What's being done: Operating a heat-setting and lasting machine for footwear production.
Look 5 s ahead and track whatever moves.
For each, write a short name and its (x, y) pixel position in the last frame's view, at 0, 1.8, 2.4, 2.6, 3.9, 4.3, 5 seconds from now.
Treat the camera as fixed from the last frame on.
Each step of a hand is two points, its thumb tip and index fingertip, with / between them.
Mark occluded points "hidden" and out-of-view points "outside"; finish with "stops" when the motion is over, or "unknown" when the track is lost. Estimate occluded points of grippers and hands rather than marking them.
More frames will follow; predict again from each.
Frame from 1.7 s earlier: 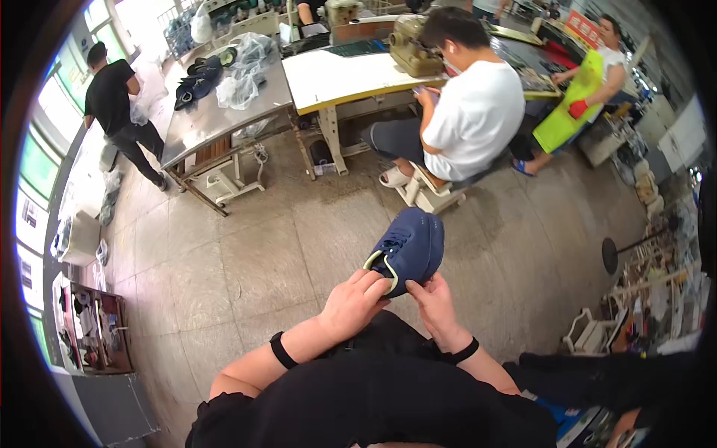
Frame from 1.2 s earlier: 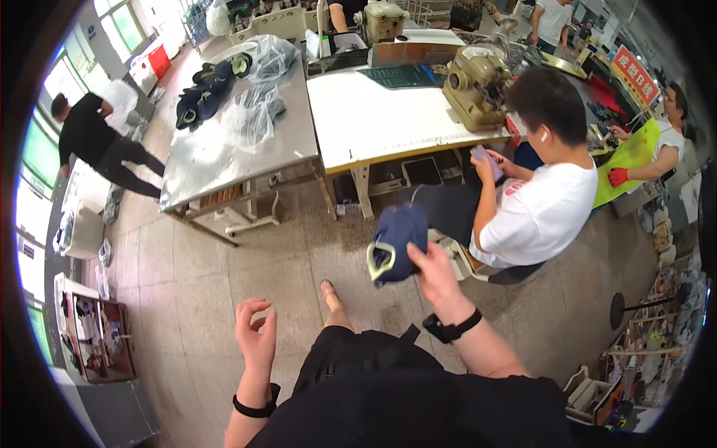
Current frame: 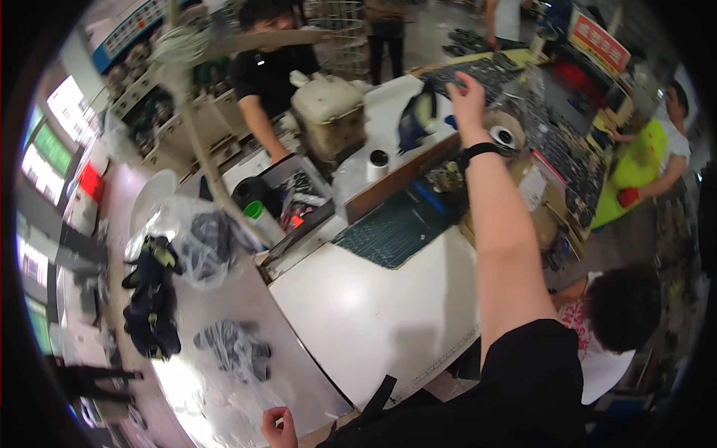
left hand: (289, 412)/(287, 410) outside outside outside unknown
right hand: (450, 84)/(457, 74) outside unknown

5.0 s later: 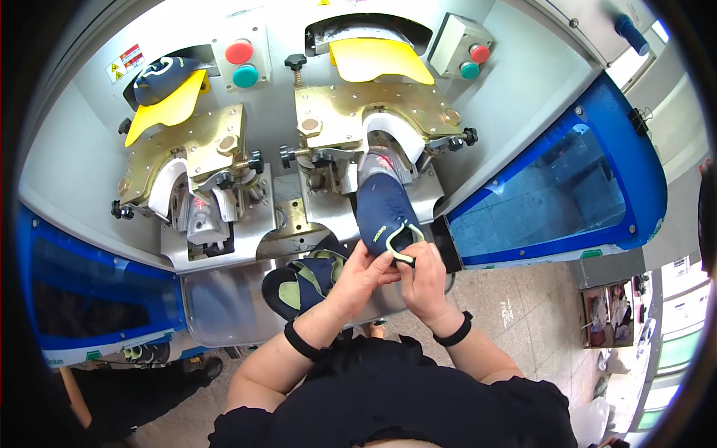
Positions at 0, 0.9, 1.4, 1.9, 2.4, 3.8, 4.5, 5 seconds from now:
navy shoe upper with green lining: (387, 215) (383, 187) (382, 187) (378, 187) (376, 193) (382, 192) stops
navy shoe upper with green lining: (303, 284) (303, 284) (303, 284) (303, 284) (303, 284) (377, 65) (373, 35) (373, 35)
left hand: (385, 250)/(388, 239) (371, 220)/(381, 219) (372, 221)/(381, 220) (371, 222)/(382, 224) (368, 238)/(378, 237) (287, 272)/(306, 254) (246, 339)/(260, 330) (278, 340)/(291, 334)
right hand: (401, 254)/(406, 248) (378, 214)/(377, 195) (379, 216)/(378, 195) (368, 216)/(373, 188) (373, 214)/(378, 186) (396, 108)/(409, 91) (441, 102)/(443, 94) (438, 193)/(436, 195)

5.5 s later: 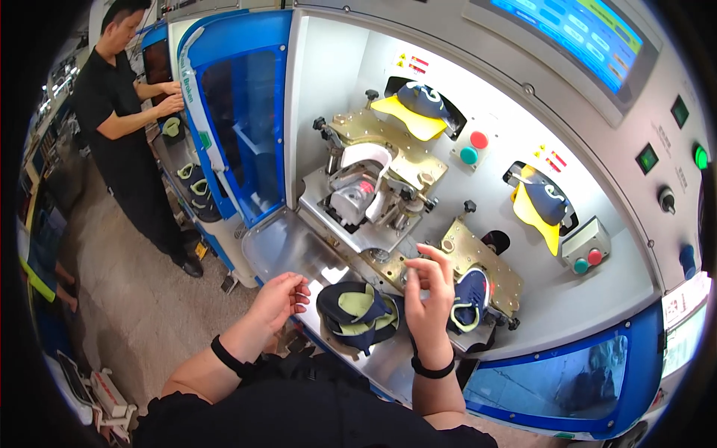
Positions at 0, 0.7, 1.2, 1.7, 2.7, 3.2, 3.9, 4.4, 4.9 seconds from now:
navy shoe upper with green lining: (422, 100) (395, 112) (341, 195) (343, 187) (343, 190) (347, 198) (344, 193) stops
navy shoe upper with green lining: (358, 315) (358, 315) (358, 315) (358, 315) (358, 315) (358, 315) (349, 257) (382, 131) (418, 93)
left hand: (297, 275)/(303, 282) (299, 228)/(302, 236) (322, 216)/(334, 224) (330, 201)/(337, 213) (325, 209)/(330, 228) (323, 205)/(326, 228) (318, 257)/(339, 261) (299, 196)/(329, 204) (291, 213)/(306, 216)
right hand: (415, 272)/(416, 264) (394, 124)/(402, 123) (315, 226)/(328, 212) (325, 208)/(342, 189) (319, 212)/(343, 195) (360, 281)/(367, 270) (376, 287)/(374, 277) (380, 179)/(388, 164) (426, 125)/(442, 111)

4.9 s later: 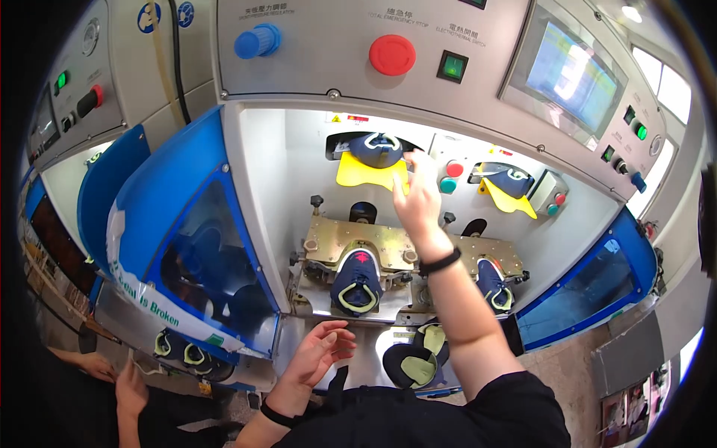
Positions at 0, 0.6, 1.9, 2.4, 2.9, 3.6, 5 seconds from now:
left hand: (333, 335)/(343, 326) (386, 355)/(391, 357) (450, 406)/(460, 391) outside outside outside unknown
right hand: (397, 179)/(409, 160) (457, 302)/(454, 300) outside outside unknown

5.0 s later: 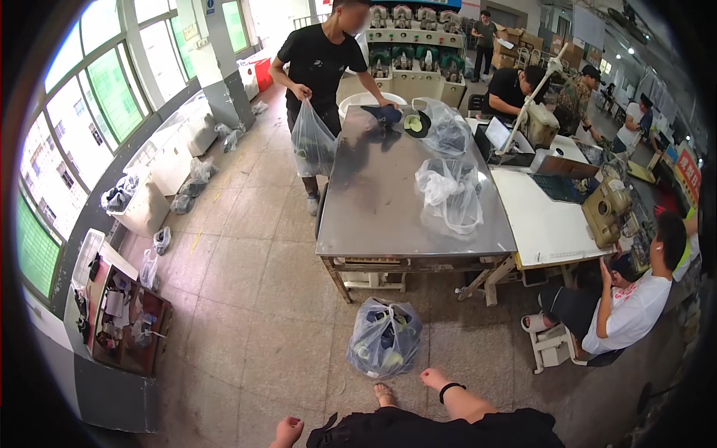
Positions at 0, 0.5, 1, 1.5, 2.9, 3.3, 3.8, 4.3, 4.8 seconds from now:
left hand: (302, 423)/(297, 423) (298, 440)/(296, 440) (306, 432)/(302, 431) (301, 435)/(298, 434) (302, 437)/(297, 436) (302, 415)/(297, 412) (306, 394)/(301, 392) (296, 393)/(294, 394) (291, 392)/(289, 392)
right hand: (421, 375)/(422, 377) (440, 386)/(441, 389) (428, 382)/(428, 384) (433, 383)/(434, 386) (431, 382)/(431, 384) (437, 381)/(437, 384) (456, 389)/(456, 392) (447, 407)/(445, 411) (434, 406)/(434, 408)

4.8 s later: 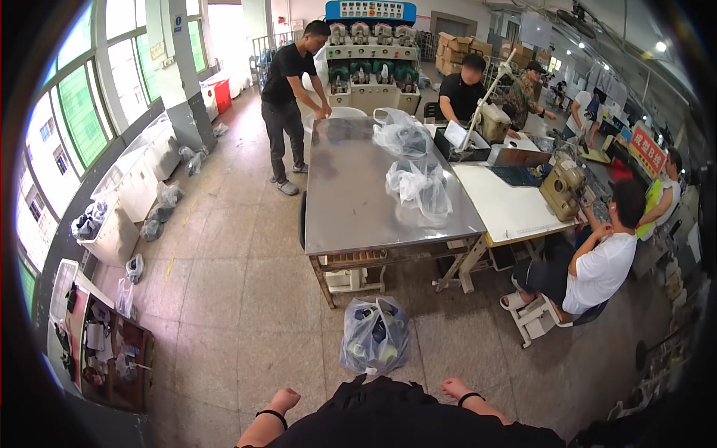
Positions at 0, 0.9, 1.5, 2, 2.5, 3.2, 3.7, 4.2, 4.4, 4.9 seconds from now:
left hand: (299, 396)/(296, 397) (310, 374)/(307, 372) (388, 389)/(385, 386) (451, 443)/(448, 439) outside outside outside unknown
right hand: (440, 384)/(441, 387) (441, 397)/(440, 398) outside outside outside unknown

